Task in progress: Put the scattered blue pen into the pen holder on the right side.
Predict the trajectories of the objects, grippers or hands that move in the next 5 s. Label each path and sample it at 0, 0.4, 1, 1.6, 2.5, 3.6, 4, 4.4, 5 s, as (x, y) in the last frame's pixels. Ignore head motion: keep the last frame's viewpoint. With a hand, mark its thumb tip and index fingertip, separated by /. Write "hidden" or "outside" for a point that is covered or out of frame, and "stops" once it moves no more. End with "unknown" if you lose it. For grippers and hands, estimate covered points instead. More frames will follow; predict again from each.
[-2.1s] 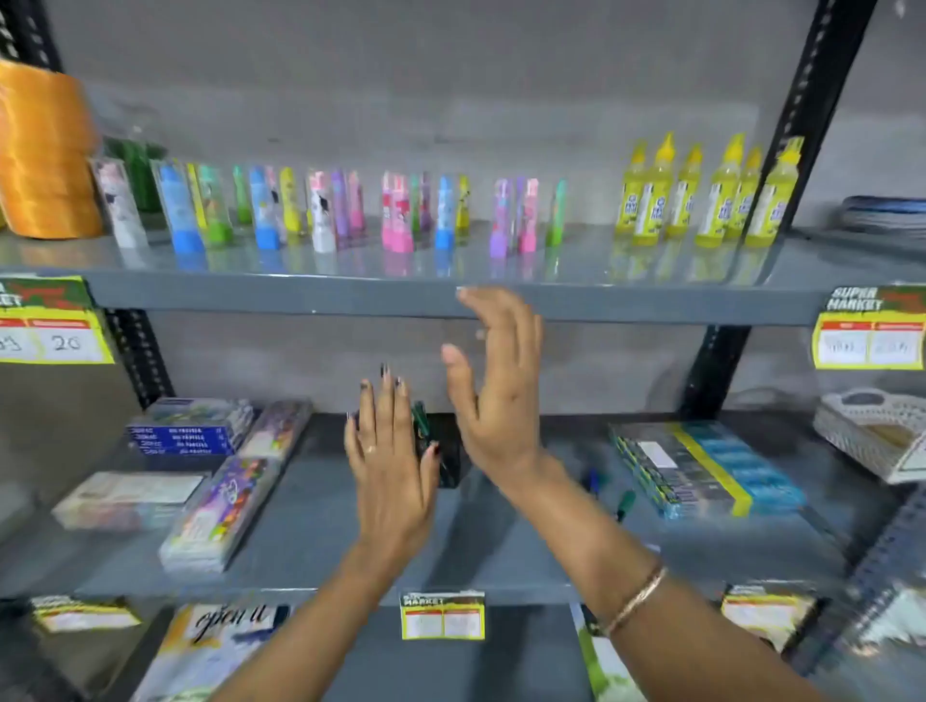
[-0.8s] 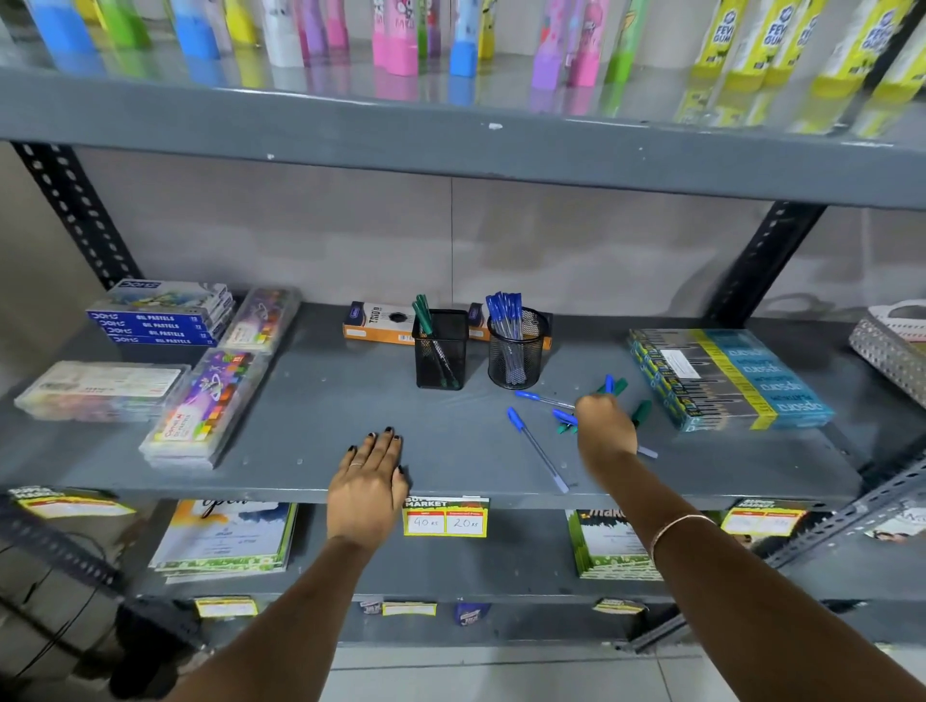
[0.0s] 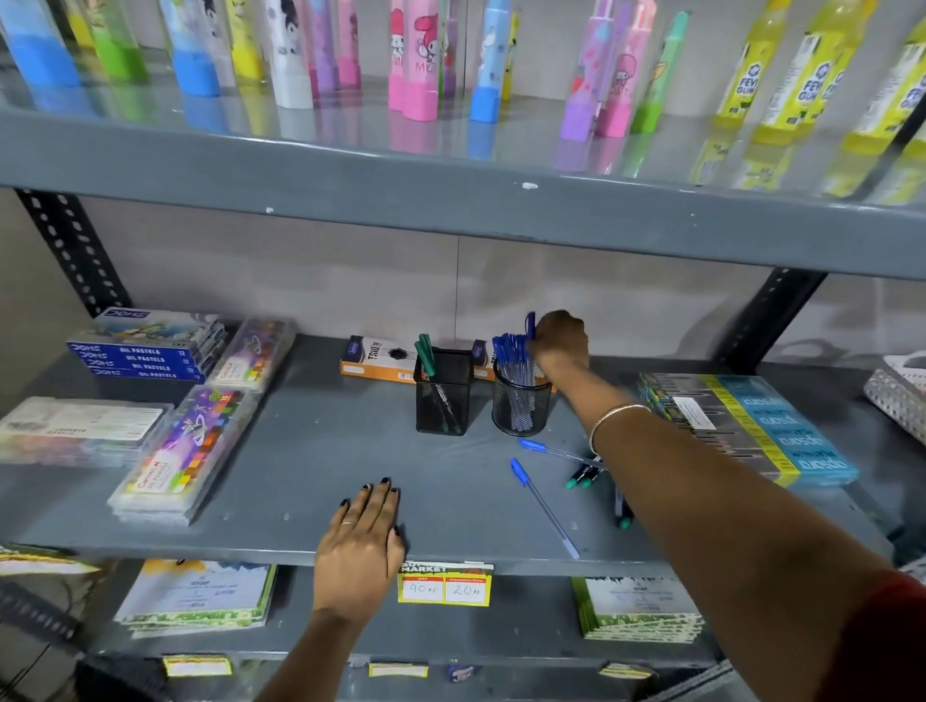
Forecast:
blue ballpoint pen: (544, 508) (544, 508) (547, 516) (551, 318) hidden hidden hidden hidden hidden
blue ballpoint pen: (561, 454) (561, 454) (561, 454) (561, 454) (561, 454) (515, 364) (526, 331) hidden hidden
right hand: (538, 343)/(539, 343) (544, 360)/(540, 351) (536, 477)/(539, 461) (548, 307)/(545, 304) (574, 348)/(561, 348) (537, 357)/(523, 357) (525, 325)/(529, 322) (533, 354)/(530, 352) (642, 425)/(623, 423)

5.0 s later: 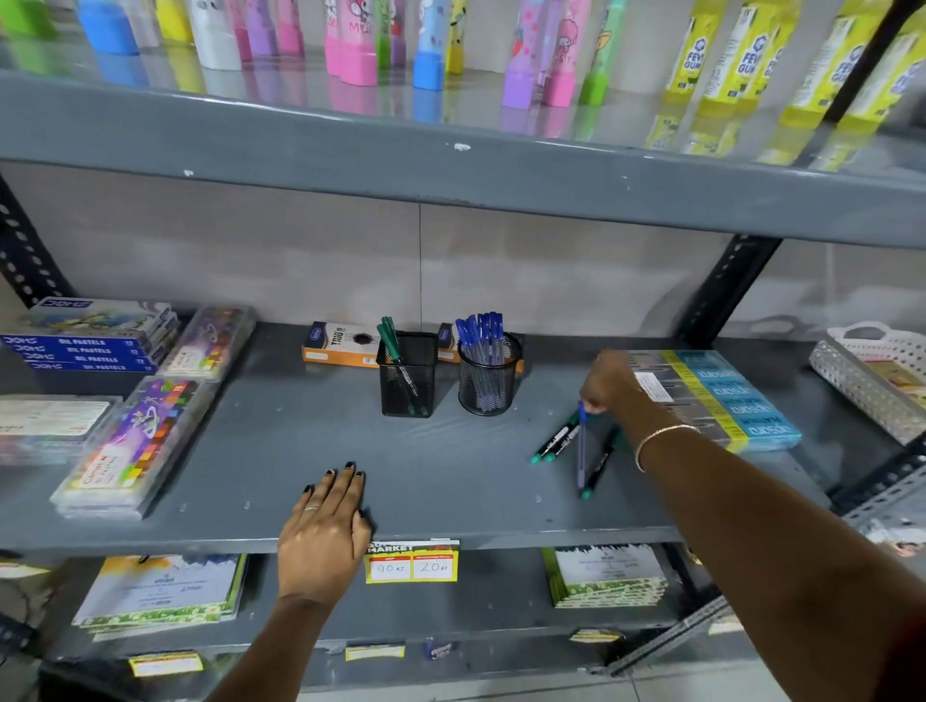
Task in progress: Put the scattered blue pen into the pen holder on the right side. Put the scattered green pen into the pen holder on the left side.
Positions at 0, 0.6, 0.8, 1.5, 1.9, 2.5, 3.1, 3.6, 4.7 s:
blue ballpoint pen: (582, 444) (585, 445) (588, 425) (471, 335) hidden hidden hidden hidden hidden
green-capped black pen: (564, 441) (564, 441) (564, 441) (564, 441) (564, 441) (564, 441) (565, 446) (532, 313) (401, 359)
right hand: (601, 399)/(583, 398) (581, 433)/(588, 425) (587, 409)/(595, 403) (492, 333)/(494, 326) (480, 320)/(494, 324) (579, 421)/(579, 415) (579, 424)/(574, 433) (521, 304)/(527, 301) (436, 316)/(430, 311)

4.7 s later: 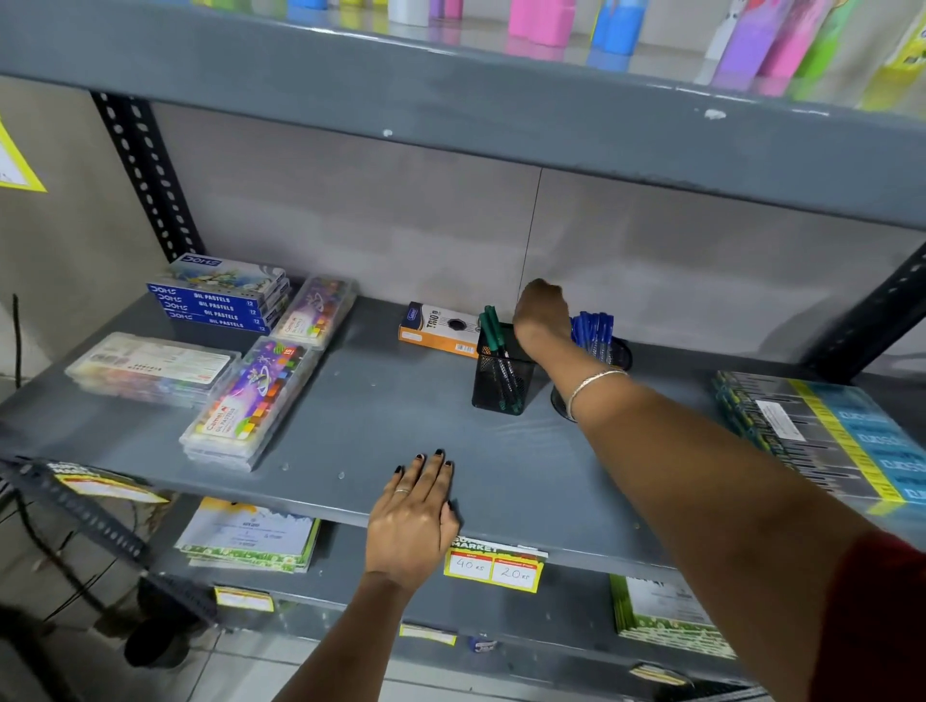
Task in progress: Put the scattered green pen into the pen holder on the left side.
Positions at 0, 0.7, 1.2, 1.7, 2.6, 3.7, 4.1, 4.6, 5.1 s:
green-capped black pen: hidden (664, 465) (655, 304) (513, 307) hidden hidden hidden hidden hidden
green-capped black pen: (712, 517) (712, 517) (712, 517) (712, 517) (712, 517) (710, 352) (548, 291) (501, 330) (501, 336)
right hand: (543, 312)/(535, 305) (661, 447)/(673, 439) (639, 309)/(644, 295) (533, 318)/(526, 307) (632, 334)/(622, 328) (689, 339)/(696, 329) (546, 300)/(549, 293) (525, 327)/(518, 320) (521, 325)/(519, 320)

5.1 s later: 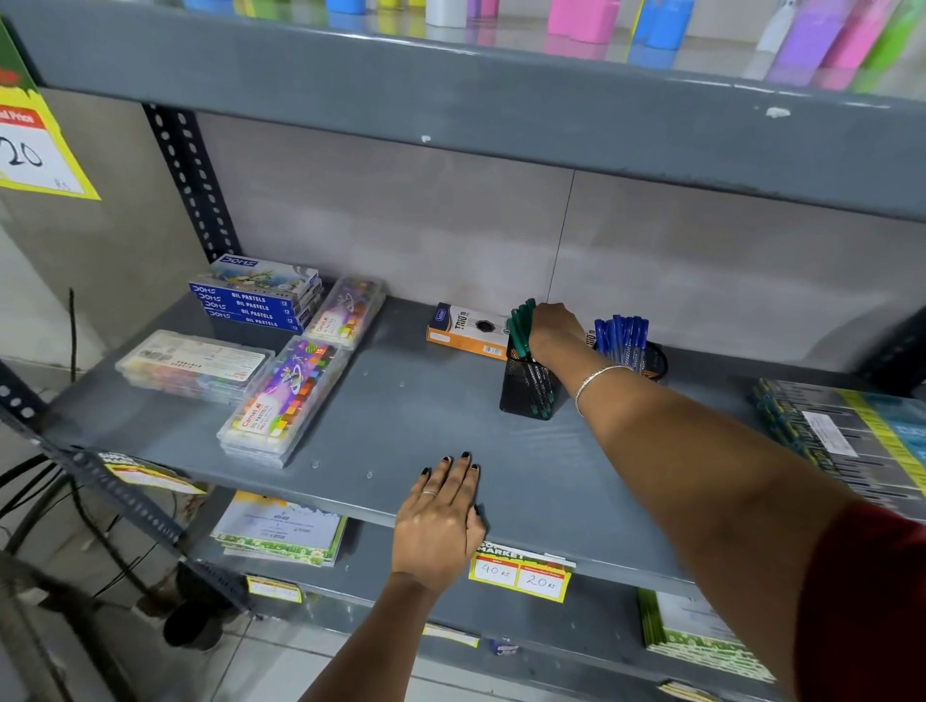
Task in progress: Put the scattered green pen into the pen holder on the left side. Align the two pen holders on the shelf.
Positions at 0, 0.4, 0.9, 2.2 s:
square black mesh pen holder: (531, 379) (531, 379) (531, 379) (538, 446)
round black mesh pen holder: (631, 372) (631, 372) (631, 372) (668, 483)
left hand: (471, 506)/(472, 479) (471, 509)/(472, 481) (539, 443)/(475, 391) (562, 483)/(505, 465)
right hand: (551, 329)/(549, 323) (575, 313)/(570, 305) (621, 392)/(695, 376) (610, 492)/(681, 470)

